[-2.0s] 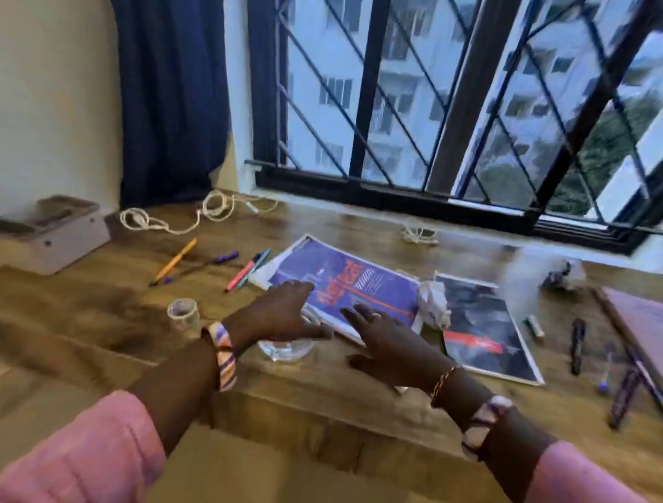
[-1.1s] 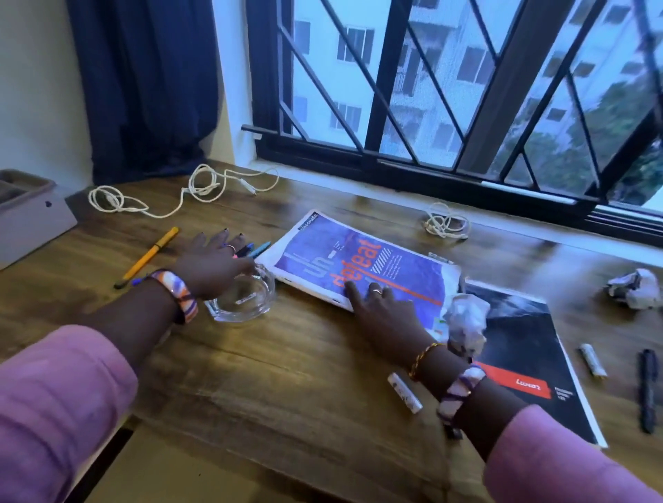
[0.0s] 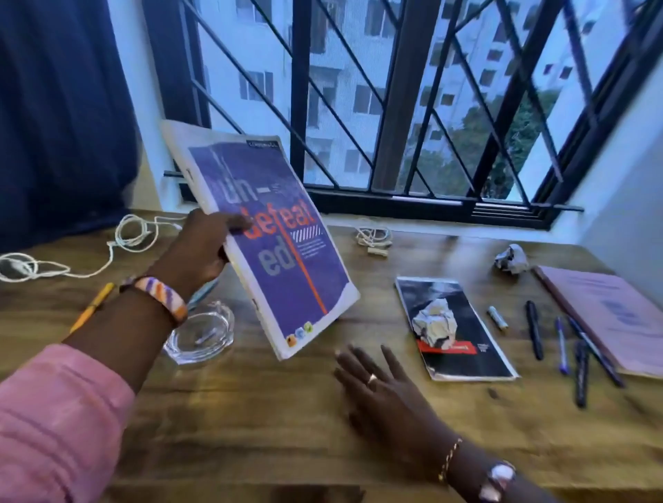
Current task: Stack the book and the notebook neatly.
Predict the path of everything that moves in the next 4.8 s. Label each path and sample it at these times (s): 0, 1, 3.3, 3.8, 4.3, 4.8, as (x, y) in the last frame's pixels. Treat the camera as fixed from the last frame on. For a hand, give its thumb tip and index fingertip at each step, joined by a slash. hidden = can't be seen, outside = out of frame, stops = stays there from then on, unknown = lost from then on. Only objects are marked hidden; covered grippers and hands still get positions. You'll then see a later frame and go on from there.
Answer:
purple 'undefeated' notebook: (267, 233) (328, 354) hidden (351, 430) stops
pink practical record book: (611, 314) (611, 314) outside outside (459, 362) (402, 352)
left hand: (250, 226)/(252, 220) (311, 311)/(301, 315) (613, 274)/(597, 274) (538, 257)/(546, 254) (302, 353)/(303, 357) (305, 362)/(301, 343)
right hand: (350, 417)/(330, 369) (428, 346)/(422, 340) outside (628, 281)/(601, 291) (411, 321)/(395, 321) (404, 340)/(405, 339)

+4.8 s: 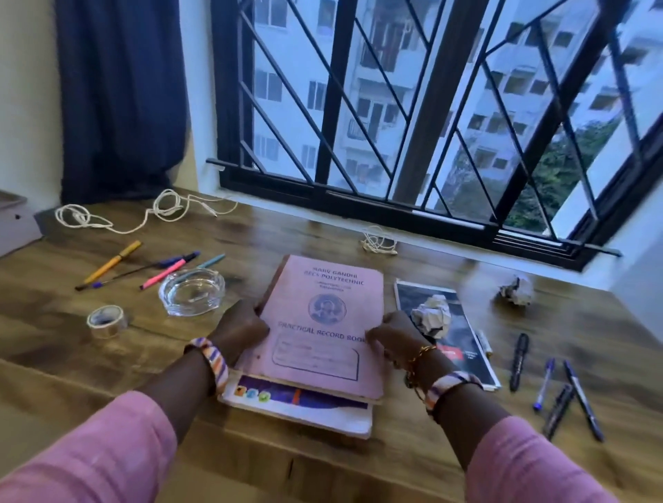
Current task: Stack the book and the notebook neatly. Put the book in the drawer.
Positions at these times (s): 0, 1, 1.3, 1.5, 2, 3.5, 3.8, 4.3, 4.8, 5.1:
pink practical record book: (323, 324) (341, 344) stops
black notepad with red stripe: (448, 334) (448, 334) (461, 337) (449, 266) (310, 290) (303, 303) stops
crumpled white paper ball: (432, 316) (513, 316) (516, 319) stops
wooden desk drawer: (402, 483) (402, 483) (402, 483) (402, 483) (402, 483) (402, 483) outside outside outside outside
left hand: (269, 334)/(275, 320) (435, 303)/(418, 304) (458, 302)/(455, 299) (426, 245)/(439, 231) (291, 288)/(287, 284) outside/(382, 494) outside/(377, 497) outside outside outside
right hand: (372, 339)/(370, 337) (510, 320)/(498, 312) (494, 303)/(500, 280) (472, 255)/(482, 245) (337, 291)/(328, 280) outside outside outside outside outside

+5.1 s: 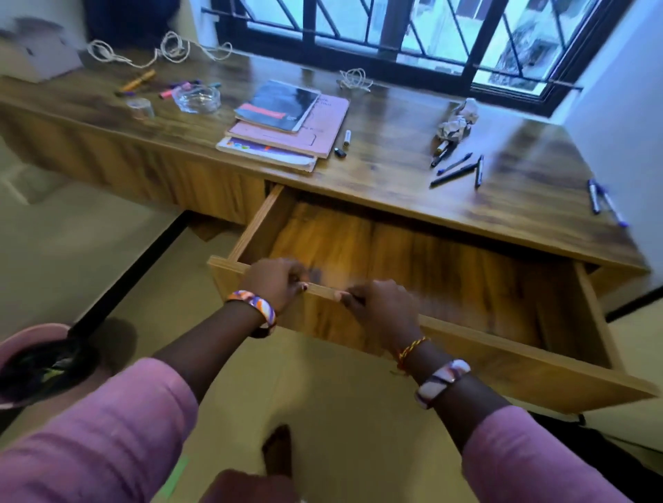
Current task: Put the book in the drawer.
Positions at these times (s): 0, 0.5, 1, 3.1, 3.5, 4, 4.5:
purple 'undefeated' notebook: (267, 154) (267, 154) (267, 154) (304, 438) (249, 437) (304, 283) (310, 292)
pink practical record book: (306, 130) (306, 130) (306, 130) (375, 339) (318, 356) (314, 372) (318, 377)
black notepad with red stripe: (278, 106) (278, 106) (278, 106) (316, 282) (281, 313) (267, 350) (290, 254)
wooden desk drawer: (425, 296) (427, 399) (405, 390) (420, 377) stops
left hand: (305, 278)/(305, 272) (256, 416)/(251, 408) (204, 408)/(203, 422) (278, 320)/(275, 331) (241, 339)/(237, 319) (233, 402)/(257, 361) (265, 484)/(246, 432)
right hand: (337, 289)/(345, 292) (289, 435)/(312, 412) (287, 498)/(293, 485) (425, 415)/(394, 338) (342, 398)/(337, 368) (328, 424)/(337, 393) (315, 466)/(338, 454)

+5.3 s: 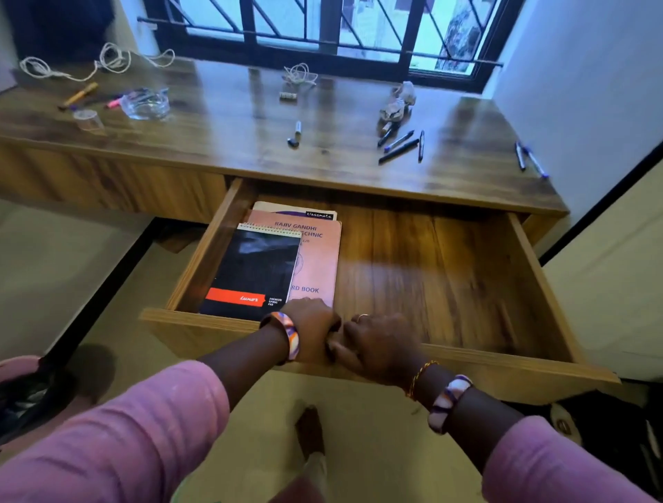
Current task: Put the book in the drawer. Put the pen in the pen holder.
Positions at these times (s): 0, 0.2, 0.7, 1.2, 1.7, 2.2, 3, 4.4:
wooden desk drawer: (373, 296) (371, 271) (371, 252) (365, 247) (350, 266) (350, 266) hidden hidden
dark pen with silver barrel: (520, 157) (520, 157) (520, 157) (520, 157) (520, 157) (520, 139) (423, 135) outside
clear ballpoint pen with blue cap: (536, 163) (536, 163) (536, 163) (536, 163) (536, 163) (505, 162) (452, 162) outside
left hand: (338, 349)/(331, 335) (343, 300)/(339, 290) (356, 225)/(353, 176) (357, 194)/(352, 187) (379, 161)/(379, 160) (481, 134)/(474, 134) (436, 131)/(439, 134) outside
right hand: (333, 334)/(358, 342) (339, 293)/(357, 294) (357, 225)/(364, 183) (357, 190)/(361, 176) (385, 175)/(381, 175) (526, 136)/(534, 134) (435, 142)/(427, 145) outside

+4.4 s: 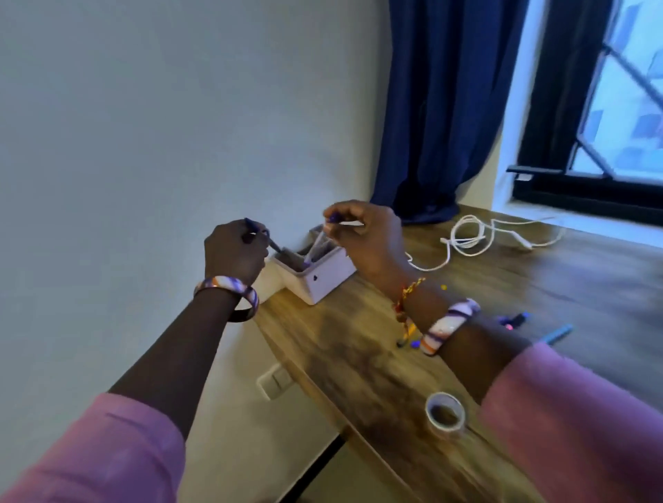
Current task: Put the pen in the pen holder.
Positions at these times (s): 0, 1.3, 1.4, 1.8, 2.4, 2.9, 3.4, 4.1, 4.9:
orange pen: (408, 332) (422, 303) (418, 284) (319, 207) (326, 222) (335, 228) stops
slim ballpoint pen with blue cap: hidden (446, 333) (446, 336) (405, 276) (345, 218) (346, 226) stops
pink pen: (490, 347) (490, 347) (490, 347) (490, 347) (490, 347) (490, 347) (487, 363) (269, 216) hidden
light blue pen: (554, 335) (554, 335) (554, 335) (554, 335) (554, 335) (554, 335) (522, 357) (360, 274) hidden
left hand: (262, 233)/(272, 236) (435, 301)/(429, 292) (422, 279)/(421, 260) (318, 205)/(316, 200) (333, 211)/(335, 192) (487, 274)/(484, 264) (525, 325)/(514, 315) (260, 201)/(260, 205) (371, 210)/(380, 205)
right hand: (330, 225)/(324, 212) (484, 322)/(470, 305) (482, 315)/(463, 303) (443, 271)/(433, 270) (351, 198)/(342, 188) (544, 260)/(543, 249) (543, 327)/(575, 337) (361, 237)/(361, 236) (378, 232)/(377, 233)

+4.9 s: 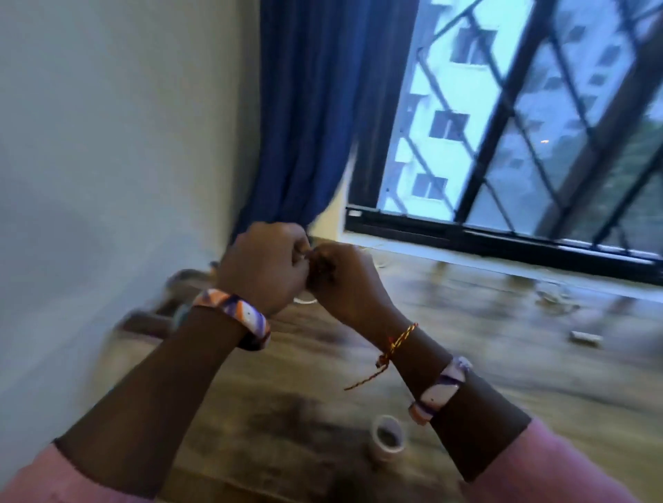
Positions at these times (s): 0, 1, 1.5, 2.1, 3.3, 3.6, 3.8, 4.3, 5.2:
left hand: (308, 252)/(312, 246) outside outside outside (132, 304)/(117, 290) (294, 291)/(285, 304) (431, 304)/(418, 305) outside outside
right hand: (306, 274)/(304, 275) outside outside outside (169, 286)/(160, 266) (283, 281)/(279, 286) (430, 287)/(420, 292) outside outside

